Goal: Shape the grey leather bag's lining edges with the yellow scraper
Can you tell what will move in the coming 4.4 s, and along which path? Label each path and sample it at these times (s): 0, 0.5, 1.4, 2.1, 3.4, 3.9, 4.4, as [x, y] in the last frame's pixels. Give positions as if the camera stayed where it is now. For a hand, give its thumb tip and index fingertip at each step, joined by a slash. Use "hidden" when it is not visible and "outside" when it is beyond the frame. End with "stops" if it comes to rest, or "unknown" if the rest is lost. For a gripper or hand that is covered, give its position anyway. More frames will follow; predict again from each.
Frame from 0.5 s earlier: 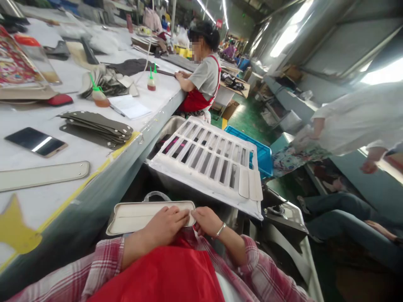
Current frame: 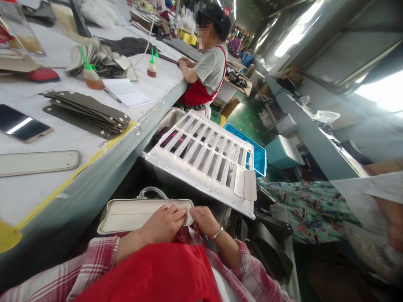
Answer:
grey leather bag with cream lining: [146, 216] [145, 215] [146, 215] [144, 214] [152, 210] [149, 212] [156, 222]
left hand: [182, 227]/[187, 218] [180, 235]/[186, 218] [183, 232]/[186, 216] [181, 232]/[185, 215] [111, 208]/[105, 215] [116, 206]/[112, 209] [174, 206]/[179, 205]
right hand: [188, 208]/[192, 220] [193, 209]/[193, 217] [191, 207]/[195, 216] [193, 206]/[192, 213] [182, 206]/[191, 215] [186, 206]/[193, 212] [189, 203]/[185, 205]

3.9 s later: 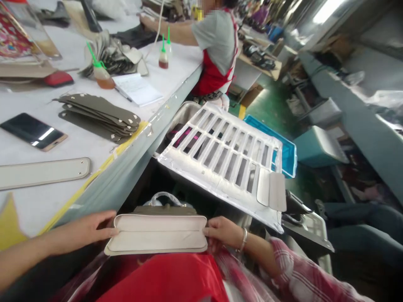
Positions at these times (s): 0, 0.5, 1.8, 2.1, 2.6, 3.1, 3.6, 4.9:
grey leather bag with cream lining: [159, 234] [166, 250] [166, 244] [163, 242] [157, 241] [154, 238] [149, 240] [157, 245]
left hand: [123, 226]/[121, 227] [187, 232]/[193, 228] [179, 230]/[191, 225] [164, 229]/[182, 222] [155, 227]/[170, 222] [132, 225]/[151, 218] [117, 226]/[131, 221] [177, 267]/[181, 262]
right hand: [203, 229]/[211, 235] [206, 228]/[201, 229] [191, 229]/[196, 221] [183, 228]/[190, 221] [168, 226]/[175, 219] [150, 224]/[156, 218] [128, 225]/[135, 218] [200, 268]/[197, 267]

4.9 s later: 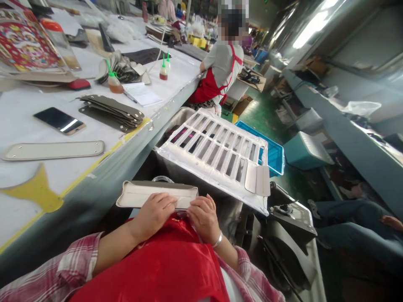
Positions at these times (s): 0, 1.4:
left hand: [173, 210]/[176, 209] [178, 207]/[181, 202]

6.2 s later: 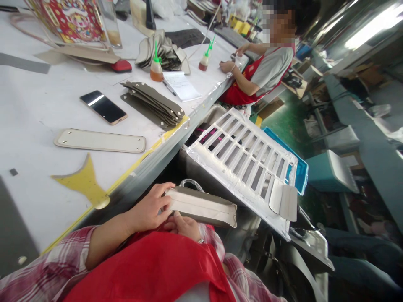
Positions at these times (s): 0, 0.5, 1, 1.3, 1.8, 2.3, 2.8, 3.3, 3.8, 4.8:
grey leather bag with cream lining: [200, 207] [199, 205] [206, 213] [202, 213] [207, 217] [232, 246] [219, 223] [215, 211] [217, 209] [209, 212]
yellow scraper: [85, 182] [85, 182] [85, 182] [85, 182] [91, 187] [191, 247] [257, 229] [242, 213] [240, 212] [241, 216]
left hand: [168, 209]/[167, 212] [162, 205]/[165, 207] [169, 217]/[173, 215] [158, 218]/[160, 206] [95, 215]/[104, 199] outside [239, 211]/[238, 205] [240, 200]/[238, 200] [249, 193]/[242, 203] [241, 201]/[228, 214]
right hand: [173, 208]/[168, 223] [164, 204]/[163, 222] [200, 217]/[193, 227] [220, 223]/[213, 233] [217, 241]/[207, 243] [232, 265]/[205, 263] [270, 228]/[265, 238] [243, 200]/[240, 206] [238, 199]/[235, 202] [233, 201]/[234, 207]

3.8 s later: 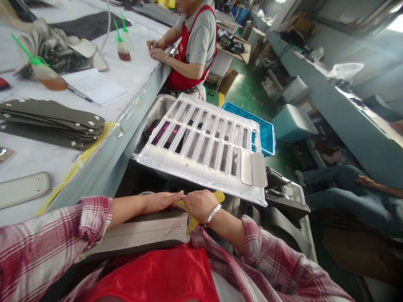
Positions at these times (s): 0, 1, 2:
grey leather bag with cream lining: [137, 234] [137, 238] [133, 244]
yellow scraper: [195, 210] [197, 213] [194, 219]
left hand: [185, 192]/[190, 201] [184, 202]/[180, 219] [180, 220]/[177, 220]
right hand: [182, 199]/[185, 202] [179, 203]/[185, 207] [175, 209]/[181, 213]

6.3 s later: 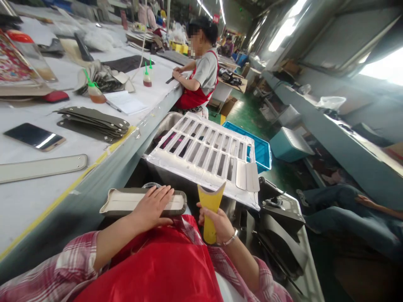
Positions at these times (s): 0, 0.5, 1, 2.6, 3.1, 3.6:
yellow scraper: [210, 208] [202, 189] [199, 184] [199, 178] [190, 176] [156, 180]
left hand: [172, 220]/[174, 192] [179, 218]/[182, 193] [180, 217]/[183, 194] [181, 218]/[182, 193] [183, 217]/[183, 193] [82, 193]/[102, 190]
right hand: [203, 208]/[200, 208] [196, 183]/[195, 184] [192, 179]/[191, 180] [192, 174]/[190, 175] [183, 174]/[182, 177] [157, 176]/[153, 174]

